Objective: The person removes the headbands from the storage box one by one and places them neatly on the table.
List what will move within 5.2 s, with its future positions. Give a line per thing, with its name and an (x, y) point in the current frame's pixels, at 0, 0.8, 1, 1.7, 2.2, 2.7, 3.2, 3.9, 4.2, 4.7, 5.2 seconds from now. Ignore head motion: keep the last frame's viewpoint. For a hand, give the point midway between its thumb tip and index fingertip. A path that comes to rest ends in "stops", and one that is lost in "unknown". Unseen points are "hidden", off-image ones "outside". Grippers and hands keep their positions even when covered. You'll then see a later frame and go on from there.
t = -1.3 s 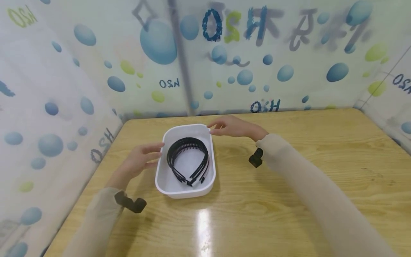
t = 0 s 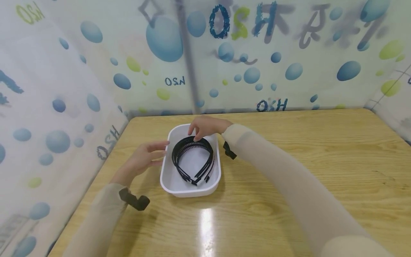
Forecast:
thin black headband: (193, 157) (193, 156) (193, 154) (193, 148) (203, 136) (226, 132) (241, 134) (242, 134) stops
right hand: (188, 138) (189, 137) (188, 136) (188, 129) (199, 116) (222, 113) (237, 116) (239, 118) (238, 119) (238, 121) (239, 123)

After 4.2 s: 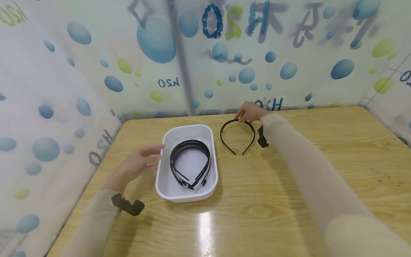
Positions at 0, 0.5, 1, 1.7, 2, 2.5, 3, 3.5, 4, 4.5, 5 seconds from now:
right hand: (234, 120) (234, 122) (235, 123) (235, 120) (231, 116) (220, 115) (205, 122) (190, 132) (182, 138) (178, 142) (181, 142)

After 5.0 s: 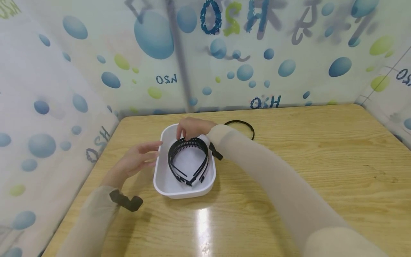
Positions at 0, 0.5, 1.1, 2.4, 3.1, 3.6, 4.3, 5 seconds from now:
thin black ridged headband: (188, 158) (189, 157) (189, 152) (196, 142) (209, 140) (218, 139) (235, 141) (257, 143)
right hand: (179, 139) (180, 138) (180, 133) (188, 122) (200, 120) (209, 120) (228, 121) (249, 124)

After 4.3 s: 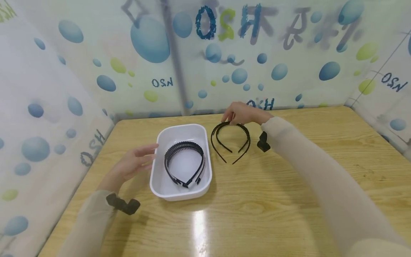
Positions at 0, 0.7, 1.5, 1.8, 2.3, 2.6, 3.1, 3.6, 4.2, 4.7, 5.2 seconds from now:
thin black ridged headband: (231, 142) (252, 144) (266, 143) (267, 141) (267, 139) stops
right hand: (223, 123) (244, 126) (258, 125) (259, 123) (259, 122) (258, 122) (257, 122) (258, 124) (257, 123) (252, 117) (236, 118)

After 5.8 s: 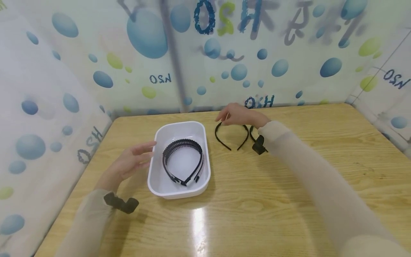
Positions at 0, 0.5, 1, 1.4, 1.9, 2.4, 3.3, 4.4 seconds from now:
right hand: (216, 123) (201, 127) (189, 130) (184, 131) (180, 134) (175, 137) (173, 139) (174, 140)

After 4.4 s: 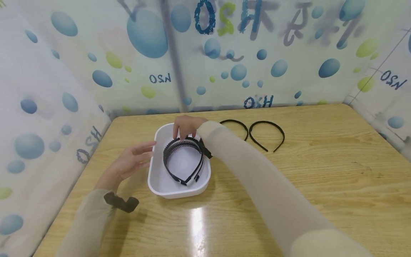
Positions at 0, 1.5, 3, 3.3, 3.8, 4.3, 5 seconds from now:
black toothed headband: (183, 158) (183, 149) (211, 123) (224, 120) (243, 121) (259, 122) (279, 124)
right hand: (174, 139) (173, 127) (202, 100) (217, 97) (235, 99) (253, 101) (273, 102)

